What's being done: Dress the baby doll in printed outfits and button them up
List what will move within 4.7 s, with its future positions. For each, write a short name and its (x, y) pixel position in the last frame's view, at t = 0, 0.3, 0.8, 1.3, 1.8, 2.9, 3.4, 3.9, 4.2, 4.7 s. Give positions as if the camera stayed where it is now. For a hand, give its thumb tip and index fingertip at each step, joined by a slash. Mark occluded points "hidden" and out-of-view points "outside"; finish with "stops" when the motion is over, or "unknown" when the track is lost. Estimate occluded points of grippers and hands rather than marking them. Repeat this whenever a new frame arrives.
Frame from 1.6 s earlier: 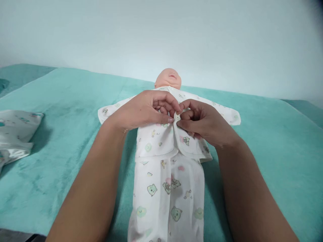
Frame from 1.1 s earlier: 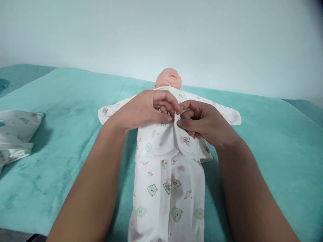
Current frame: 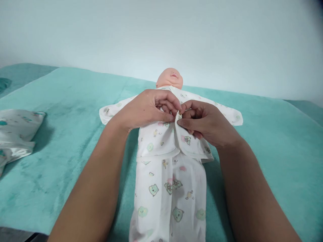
white printed button-up baby shirt: (173, 131) (173, 131) (172, 130) (173, 130) (173, 129) (173, 125) stops
left hand: (172, 118)/(179, 113) (174, 117)/(179, 112) (172, 116)/(178, 117) (172, 111)/(176, 116) (169, 114)/(174, 123) (159, 97)/(170, 99) (157, 99)/(167, 105) (160, 98)/(173, 102) (158, 98)/(169, 103) (153, 99)/(164, 101)
right hand: (177, 123)/(180, 116) (177, 122)/(179, 115) (176, 122)/(178, 116) (180, 113)/(181, 115) (179, 113)/(180, 117) (188, 101)/(185, 104) (176, 109)/(175, 93) (175, 110)/(173, 94) (177, 109)/(176, 103) (185, 103)/(183, 92)

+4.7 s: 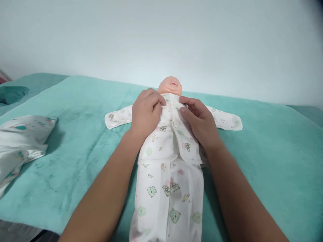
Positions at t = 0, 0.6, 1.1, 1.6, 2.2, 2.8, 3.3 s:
white printed button-up baby shirt: (171, 130) (169, 128) (170, 127) (170, 127) (174, 137) (174, 137) hidden
white bear-print baby pants: (169, 200) (169, 200) (169, 200) (169, 200) (169, 209) outside outside
left hand: (154, 108)/(163, 110) (120, 123)/(112, 114) (107, 121)/(110, 114) (107, 128)/(113, 117) outside outside outside
right hand: (183, 112)/(182, 101) (201, 119)/(200, 113) (227, 125)/(228, 126) (217, 137)/(218, 125) outside outside unknown

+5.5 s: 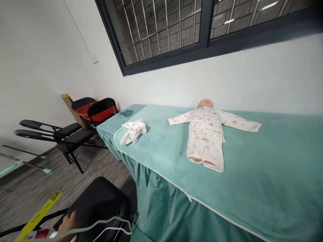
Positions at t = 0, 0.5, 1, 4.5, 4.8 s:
white baby garment with teal prints: (133, 131) (134, 130) (145, 126) (175, 158) (204, 144)

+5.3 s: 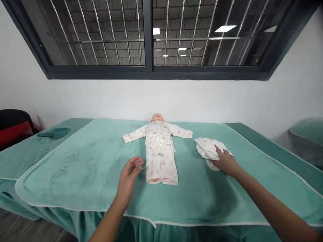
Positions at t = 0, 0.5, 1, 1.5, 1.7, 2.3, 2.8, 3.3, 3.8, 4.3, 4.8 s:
white printed button-up baby shirt: (158, 134) (156, 135) (158, 135) (158, 134) (158, 134) (160, 134) (160, 136) (159, 134) (174, 134) (142, 139) (142, 143)
left hand: (142, 165)/(140, 158) (153, 124)/(156, 120) (156, 124)/(158, 119) (155, 127)/(159, 125) (155, 127)/(160, 125) (160, 131)/(161, 131) (160, 132)/(160, 133) (156, 132)/(155, 132) (133, 132)/(135, 127) (140, 130)/(141, 131) (138, 129)/(139, 129)
right hand: (215, 157)/(218, 146) (154, 122)/(157, 122) (162, 120)/(163, 123) (158, 125)/(161, 127) (159, 126)/(162, 128) (164, 129)/(162, 129) (163, 129)/(164, 132) (166, 133)/(164, 131) (185, 131)/(183, 128) (154, 129)/(153, 126) (145, 131)/(146, 128)

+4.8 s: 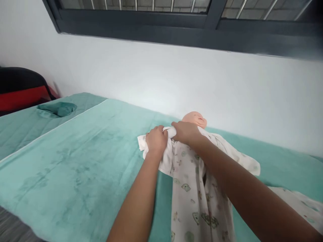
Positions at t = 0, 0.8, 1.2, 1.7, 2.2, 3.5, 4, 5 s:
white printed button-up baby shirt: (165, 155) (162, 151) (163, 154) (254, 164) (230, 166) (236, 166) stops
white bear-print baby pants: (198, 195) (198, 195) (198, 195) (198, 195) (198, 195) (198, 195) (189, 182) (188, 194)
baby doll: (192, 143) (195, 143) (198, 141) (202, 142) (190, 140) stops
left hand: (163, 130)/(164, 130) (158, 130)/(153, 126) (156, 135)/(153, 127) (224, 138)/(225, 139) (220, 147)/(218, 144) (216, 134)/(211, 133) (194, 133)/(190, 133) (181, 163)/(176, 155)
right hand: (174, 136)/(174, 131) (180, 132)/(179, 128) (220, 147)/(219, 142) (226, 146)/(222, 139) (231, 146)/(230, 138) (236, 137)/(231, 133) (203, 141)/(207, 141) unknown

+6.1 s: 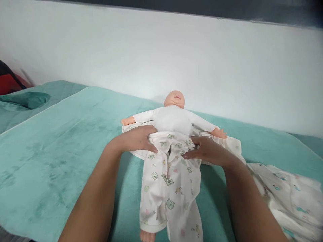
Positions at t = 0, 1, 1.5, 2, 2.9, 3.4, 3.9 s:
white bear-print baby pants: (170, 182) (178, 203) outside outside hidden hidden hidden
left hand: (159, 151)/(157, 142) (155, 164)/(151, 166) outside/(161, 179) unknown
right hand: (184, 157)/(187, 154) (188, 173)/(196, 180) outside/(191, 183) (171, 237)/(186, 202) unknown

